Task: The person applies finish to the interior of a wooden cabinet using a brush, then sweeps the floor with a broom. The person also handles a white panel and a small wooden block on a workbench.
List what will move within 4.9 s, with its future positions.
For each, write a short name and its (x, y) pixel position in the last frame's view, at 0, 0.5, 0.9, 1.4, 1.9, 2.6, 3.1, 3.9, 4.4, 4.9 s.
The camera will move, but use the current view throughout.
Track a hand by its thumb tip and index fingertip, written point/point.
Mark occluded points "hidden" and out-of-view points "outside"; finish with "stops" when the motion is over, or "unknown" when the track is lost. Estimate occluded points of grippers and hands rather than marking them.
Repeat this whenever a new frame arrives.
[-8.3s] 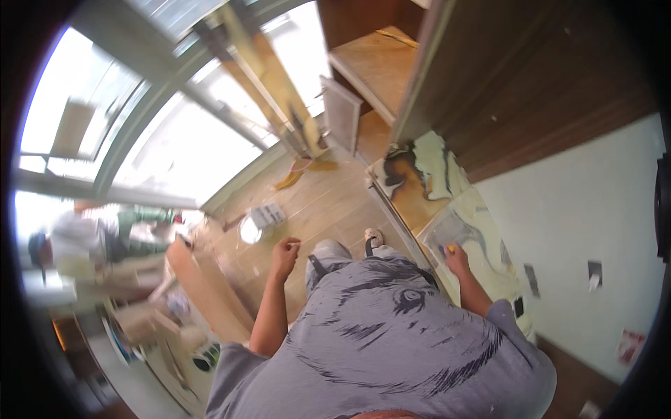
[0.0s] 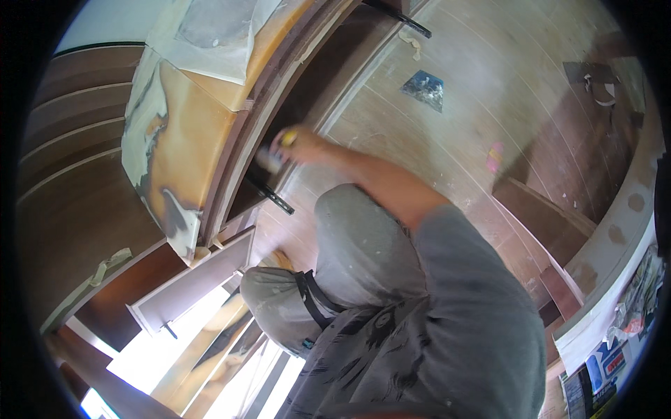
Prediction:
paintbrush with blue and yellow handle: (276, 153) (325, 164) (449, 77) (496, 125) (492, 129) (495, 131) (497, 135) (434, 96) (226, 166) (217, 168)
right hand: (282, 146)/(282, 143) (335, 149)/(330, 150) (437, 89)/(441, 81) (470, 133)/(484, 125) (471, 132)/(485, 126) (470, 136)/(484, 129) (471, 141)/(486, 133) (441, 139)/(448, 117) stops

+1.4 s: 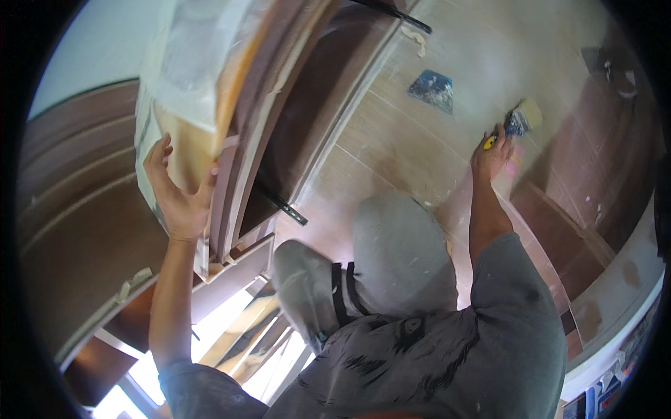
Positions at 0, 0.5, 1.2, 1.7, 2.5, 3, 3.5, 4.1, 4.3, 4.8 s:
paintbrush with blue and yellow handle: (514, 124) (509, 129) (513, 131) (515, 135) (442, 97) (239, 181) (232, 181) (215, 167) (218, 182) (209, 170)
left hand: (213, 168)/(165, 139) (201, 167)/(165, 136) (202, 177)/(162, 147) (397, 186)/(396, 154) (435, 126)/(429, 116) (240, 198)/(234, 195) (228, 182)/(220, 182) (225, 158)/(215, 161) (223, 171)/(214, 177) (224, 156)/(211, 157)
right hand: (487, 133)/(500, 124) (487, 133)/(501, 125) (486, 137)/(501, 128) (488, 142)/(503, 133) (454, 142)/(461, 118) stops

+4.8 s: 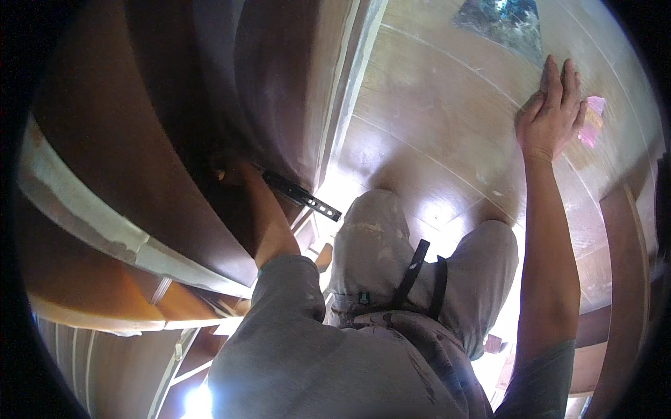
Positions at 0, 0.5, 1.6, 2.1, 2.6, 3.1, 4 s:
paintbrush with blue and yellow handle: (221, 164) (217, 167) (248, 180) (221, 146) (204, 122) (189, 23) hidden
left hand: (231, 144)/(219, 149) (232, 146)/(216, 149) (247, 163)/(236, 164) (214, 133)/(213, 142) (197, 107)/(196, 118) (200, 14)/(195, 25) outside

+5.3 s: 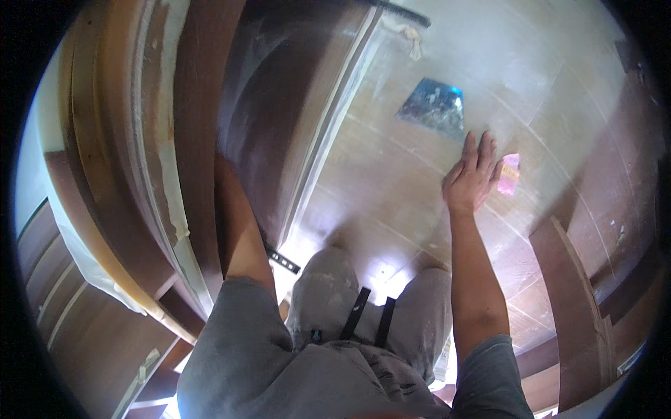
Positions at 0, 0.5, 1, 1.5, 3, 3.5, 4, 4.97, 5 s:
paintbrush with blue and yellow handle: hidden (307, 53) (262, 141) (237, 211) (351, 72) (286, 52) (237, 47) (307, 60) (267, 53)
left hand: (224, 142)/(217, 134) (317, 61)/(313, 51) (214, 170)/(208, 167) (240, 192)/(241, 186) (341, 82)/(344, 73) (294, 46)/(293, 34) (254, 43)/(236, 33) (270, 67)/(282, 42) (246, 67)/(256, 40)

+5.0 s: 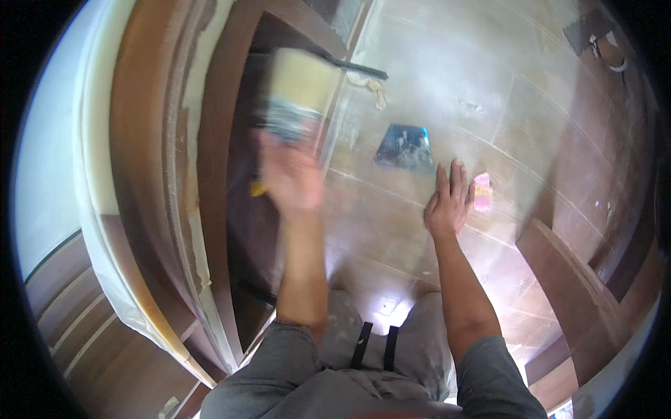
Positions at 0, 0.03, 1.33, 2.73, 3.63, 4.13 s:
paintbrush with blue and yellow handle: (287, 124) (252, 120) (267, 86) hidden hidden (194, 103)
left hand: (257, 134)/(264, 109) (236, 134)/(242, 108) (267, 85)/(262, 75) (215, 93)/(209, 88) (203, 82)/(199, 75) (208, 88)/(206, 81)

